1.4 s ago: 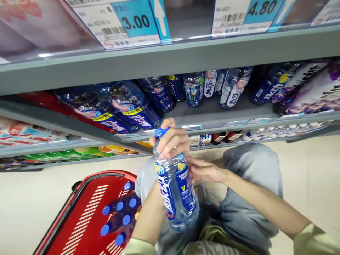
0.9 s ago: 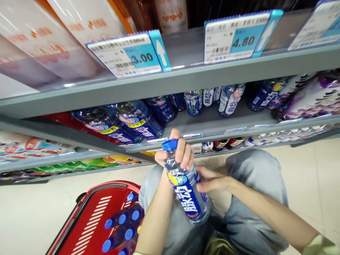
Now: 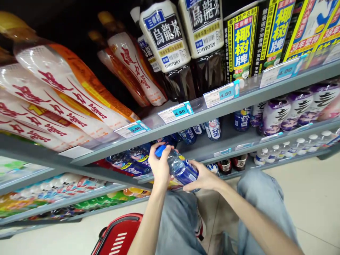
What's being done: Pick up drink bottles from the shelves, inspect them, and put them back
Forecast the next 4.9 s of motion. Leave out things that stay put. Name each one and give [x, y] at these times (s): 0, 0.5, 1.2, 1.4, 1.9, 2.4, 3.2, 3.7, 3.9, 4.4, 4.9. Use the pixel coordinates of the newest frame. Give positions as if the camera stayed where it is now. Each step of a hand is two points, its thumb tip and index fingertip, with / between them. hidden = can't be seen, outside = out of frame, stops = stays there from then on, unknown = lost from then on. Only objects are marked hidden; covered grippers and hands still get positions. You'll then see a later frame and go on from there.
blue Mizone drink bottle with lemon label: [181, 169] [193, 166] [186, 171] [186, 161] [239, 134] [249, 118] [249, 118] [251, 117] [251, 117] [252, 115] [254, 120]
left hand: [171, 146]/[164, 144] [184, 134]/[180, 131] [186, 165]/[172, 142] [193, 165]/[176, 142] [251, 147]/[231, 124] [256, 125]/[243, 104] [250, 136]/[245, 123] [249, 134]/[246, 123] [253, 135]/[246, 121] [258, 132]/[245, 120] [220, 170]/[219, 173]
right hand: [183, 192]/[183, 167] [200, 167]/[188, 176] [197, 161]/[176, 179] [194, 165]/[181, 180] [191, 181]/[186, 191] unknown

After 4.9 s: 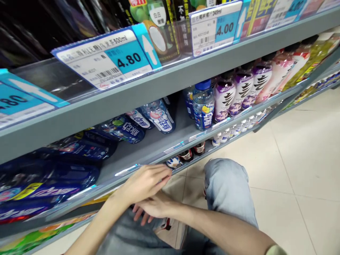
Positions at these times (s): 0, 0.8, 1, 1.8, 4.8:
left hand: [170, 176]/[169, 180] outside outside outside outside
right hand: [135, 203]/[134, 215] outside [120, 247]/outside [128, 252]/outside outside

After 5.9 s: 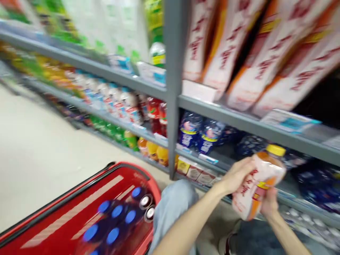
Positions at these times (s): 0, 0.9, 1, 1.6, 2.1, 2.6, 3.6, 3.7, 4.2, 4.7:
orange and white Jianlibao bottle with yellow cap: [258, 184] [252, 178] [252, 177] [246, 176] [245, 175] [246, 175] [240, 178] stops
left hand: [258, 164]/[266, 163] [257, 159]/[255, 160] [256, 158]/[254, 160] [249, 159]/[248, 164] [247, 159]/[247, 162] [254, 167]/[244, 162] [239, 156]/[241, 161] stops
right hand: [269, 187]/[253, 179] [261, 171]/[242, 162] [261, 170]/[242, 162] [258, 168]/[232, 165] [257, 167]/[232, 164] [259, 168]/[231, 164] [247, 171]/[230, 169] stops

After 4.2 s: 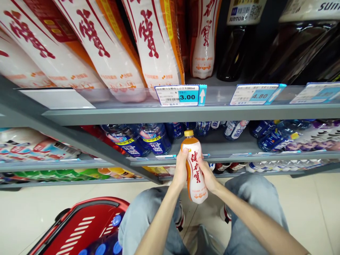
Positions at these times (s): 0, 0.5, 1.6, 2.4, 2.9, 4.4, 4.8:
orange and white Jianlibao bottle with yellow cap: [194, 169] [194, 169] [196, 169] [197, 176] [197, 176] [185, 179] [186, 178]
right hand: [198, 158]/[187, 161] [198, 158]/[187, 160] [201, 155]/[185, 165] [201, 156]/[183, 174] [200, 156]/[181, 173] [187, 188]/[183, 190] [191, 178]/[184, 185]

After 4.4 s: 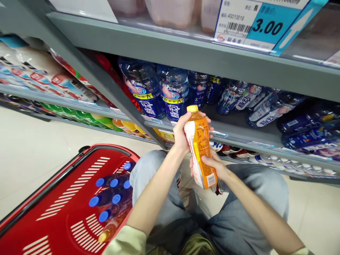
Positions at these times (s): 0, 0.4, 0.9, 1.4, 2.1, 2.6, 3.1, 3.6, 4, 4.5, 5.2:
orange and white Jianlibao bottle with yellow cap: [201, 149] [201, 148] [201, 148] [201, 148] [204, 150] [203, 157] [206, 167] [202, 164] [198, 163] [234, 164] hidden
left hand: [191, 111]/[205, 116] [194, 112]/[206, 117] [193, 112]/[206, 117] [195, 114]/[205, 118] [204, 117]/[211, 120] [202, 120]/[211, 124] [201, 129]/[210, 134] [200, 127]/[208, 131] [202, 138]/[208, 137] [200, 123]/[217, 121] [197, 117]/[208, 118]
right hand: [201, 158]/[194, 158] [205, 150]/[195, 155] [204, 150]/[194, 156] [198, 152]/[194, 149] [198, 152]/[196, 151] [207, 158]/[193, 159] [215, 162]/[195, 171] [207, 158]/[190, 164] [195, 164]/[197, 150] [220, 175]/[226, 163] unknown

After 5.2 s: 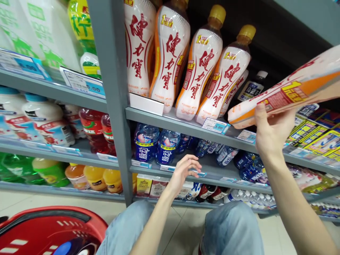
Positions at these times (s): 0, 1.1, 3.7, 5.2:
orange and white Jianlibao bottle with yellow cap: [290, 91] [250, 83] hidden [197, 91]
right hand: [261, 104]/[273, 94] [235, 111]/[241, 97] outside unknown

